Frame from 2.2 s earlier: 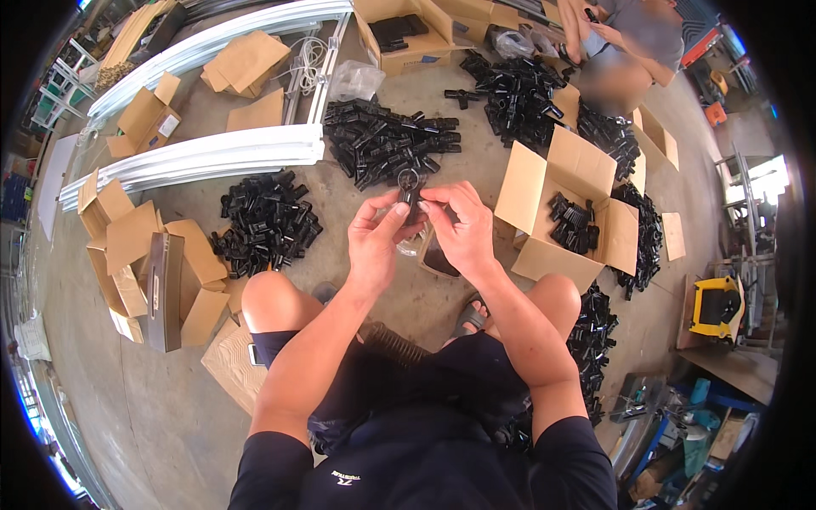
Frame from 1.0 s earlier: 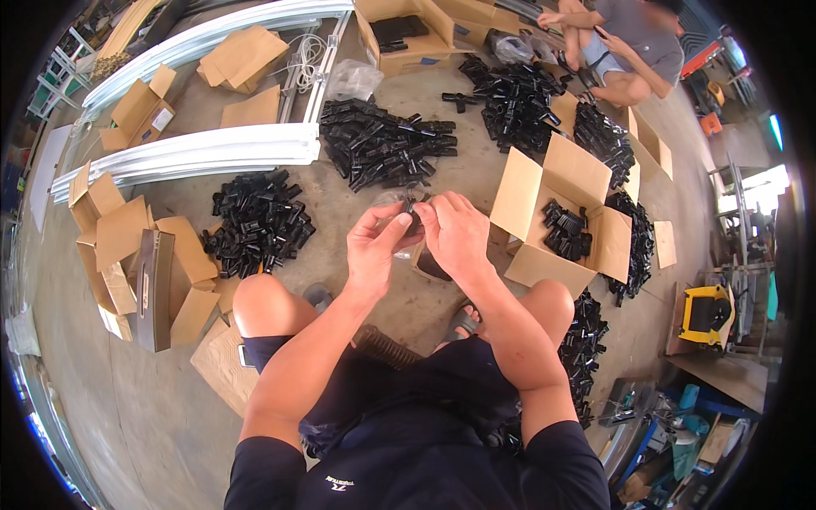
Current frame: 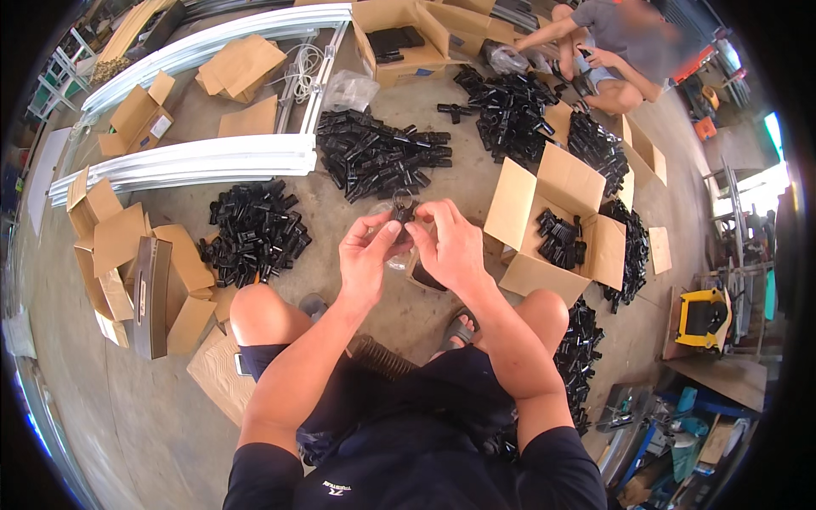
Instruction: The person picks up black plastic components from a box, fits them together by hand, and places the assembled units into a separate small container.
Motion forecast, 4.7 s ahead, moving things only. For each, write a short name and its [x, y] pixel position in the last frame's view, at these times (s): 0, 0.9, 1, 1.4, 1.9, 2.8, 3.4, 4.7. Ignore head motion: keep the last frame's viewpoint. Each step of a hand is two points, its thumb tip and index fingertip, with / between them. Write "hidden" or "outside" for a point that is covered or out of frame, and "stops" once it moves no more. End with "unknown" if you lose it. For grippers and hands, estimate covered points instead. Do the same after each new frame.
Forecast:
left hand: [393, 229]/[393, 217] [394, 230]/[395, 220] [393, 229]/[394, 219] [395, 230]/[396, 220] [397, 233]/[398, 223] [405, 234]/[405, 224] [346, 247]/[344, 238] [382, 288]/[378, 284]
right hand: [416, 225]/[426, 220] [419, 223]/[427, 223] [418, 224]/[426, 224] [419, 226]/[427, 220] [422, 225]/[428, 223] [425, 220]/[433, 224] [431, 236]/[436, 234] [533, 231]/[534, 222]

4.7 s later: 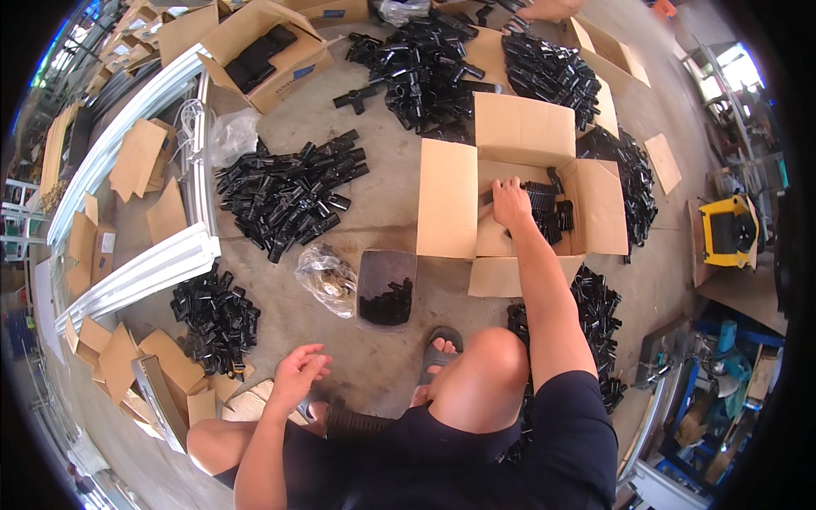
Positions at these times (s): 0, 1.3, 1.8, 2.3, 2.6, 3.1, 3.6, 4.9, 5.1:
black pipe clamp joint: hidden [309, 355] [296, 352] [296, 338] [293, 340] [296, 334] stops
left hand: [321, 358]/[321, 347] [276, 334]/[305, 332] [305, 356]/[316, 344] [300, 339]/[301, 313] [278, 330]/[300, 312] [306, 349]/[301, 319] [307, 355]/[300, 324] [307, 354]/[275, 318] [304, 353]/[267, 313]
right hand: [498, 201]/[497, 189] [313, 354]/[320, 336] [333, 346]/[315, 341] [311, 335]/[305, 321] [302, 334]/[300, 310] [300, 352]/[294, 326] [304, 363]/[294, 335] [299, 336]/[294, 310] [303, 327]/[300, 306]

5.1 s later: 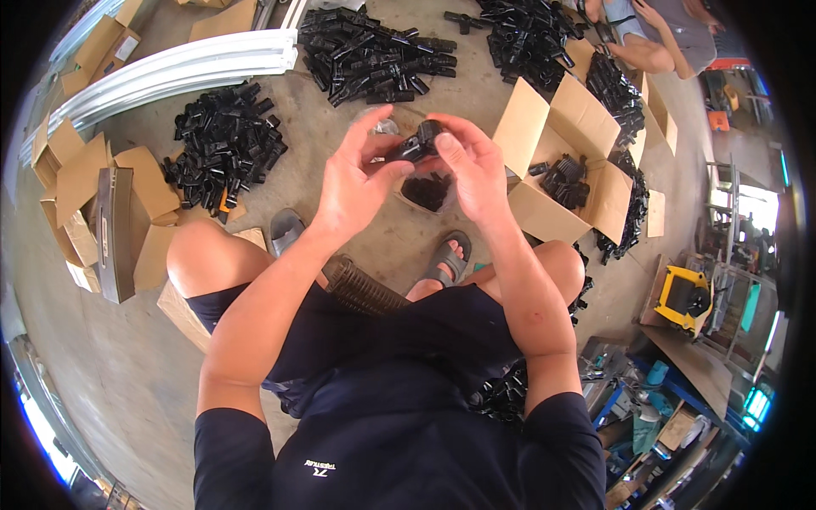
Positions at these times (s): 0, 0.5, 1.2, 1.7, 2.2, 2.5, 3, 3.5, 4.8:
black pipe clamp joint: [416, 144] [407, 152] [405, 158] [415, 160] [404, 163] [403, 159] [406, 162] [394, 142] [353, 105]
left hand: [406, 167]/[388, 113] [393, 172]/[387, 115] [387, 176]/[398, 123] [394, 178]/[412, 127] [392, 179]/[409, 125] [393, 177]/[406, 125] [394, 175]/[409, 129] [390, 160]/[387, 128] [347, 125]/[342, 112]
right hand: [443, 133]/[431, 121] [447, 183]/[450, 178] [443, 176]/[444, 172] [454, 145]/[450, 138] [418, 165]/[413, 155] [420, 160]/[416, 146] [421, 166]/[419, 157] [437, 137]/[438, 128] [388, 142]/[389, 140]

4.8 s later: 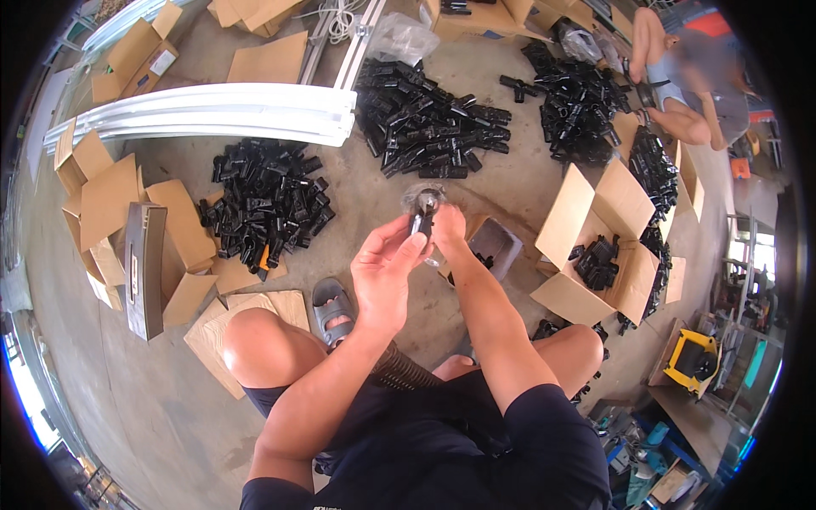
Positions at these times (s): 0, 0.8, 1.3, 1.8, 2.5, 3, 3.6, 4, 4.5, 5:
black pipe clamp joint: [423, 214] [473, 250] [476, 246] [476, 236] [469, 237] [466, 232] [463, 235] [468, 230] [479, 238] [479, 241]
left hand: [416, 238]/[410, 218] [461, 259]/[460, 238] [465, 257]/[466, 237] [465, 247]/[464, 230] [461, 247]/[459, 229] [450, 243]/[450, 227] [448, 247]/[449, 230] [452, 244]/[452, 226] [461, 250]/[462, 232] [467, 249]/[468, 233]
right hand: [435, 215]/[436, 212] [501, 268]/[503, 255] [493, 258]/[497, 248] [490, 246]/[493, 239] [487, 245]/[493, 243] [479, 247]/[485, 245] [480, 252]/[489, 251] [482, 250]/[491, 247] [494, 247]/[501, 245] [494, 248]/[500, 246]

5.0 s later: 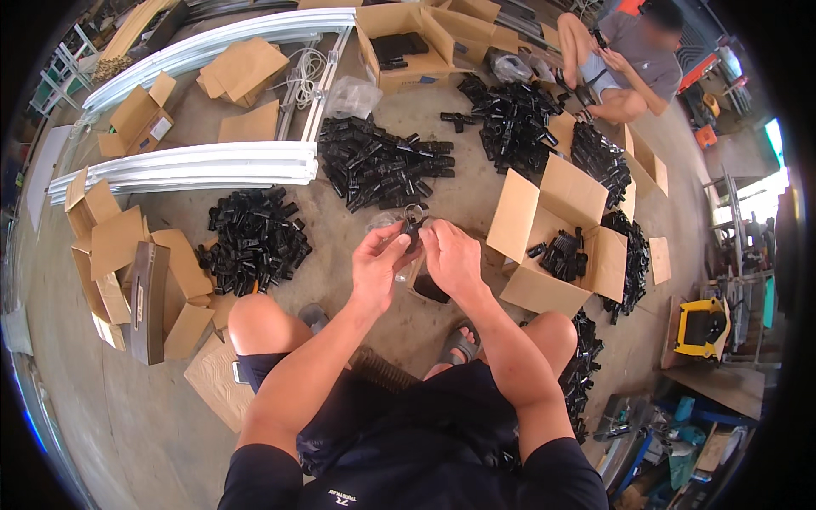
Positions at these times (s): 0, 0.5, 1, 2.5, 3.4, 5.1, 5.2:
left hand: [404, 238]/[403, 226] [406, 239]/[404, 228] [405, 238]/[404, 227] [344, 346]/[340, 342] [331, 349]/[326, 344] [396, 258]/[407, 247] [397, 260]/[407, 249]
right hand: [425, 232]/[432, 231] [423, 232]/[430, 233] [422, 229]/[427, 236] [385, 284]/[399, 278] [531, 254]/[531, 241] [423, 247]/[412, 243] [420, 248]/[410, 243]

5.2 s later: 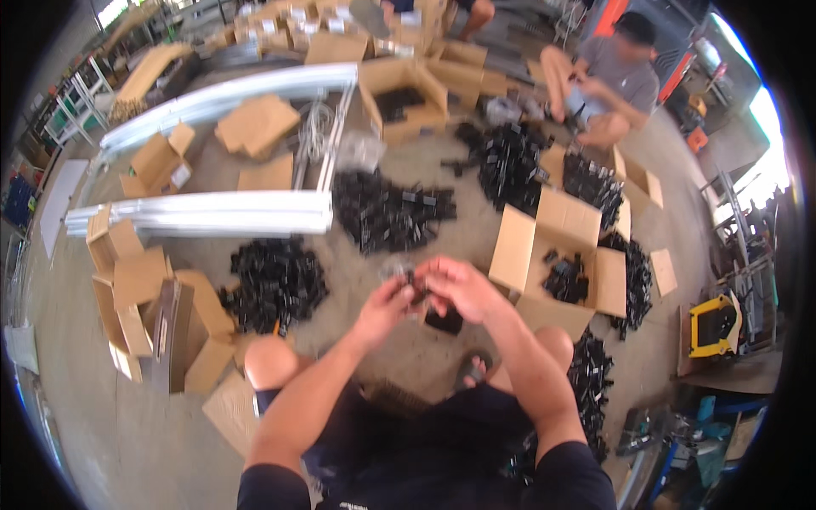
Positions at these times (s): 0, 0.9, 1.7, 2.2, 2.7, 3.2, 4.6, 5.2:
black pipe clamp joint: [416, 283] [408, 277] [410, 265] [417, 267] [417, 267] [421, 271] [404, 271] [421, 270]
left hand: [408, 292]/[416, 282] [404, 276]/[414, 275] [408, 273]/[412, 261] [417, 285]/[418, 264] [417, 285]/[417, 263] [417, 293]/[416, 267] [396, 289]/[387, 244] [408, 287]/[410, 242]
right hand: [427, 278]/[418, 275] [420, 264]/[412, 258] [418, 272]/[416, 253] [422, 277]/[421, 252] [424, 278]/[422, 252] [424, 276]/[423, 254] [450, 305]/[452, 302] [451, 257]/[447, 250]

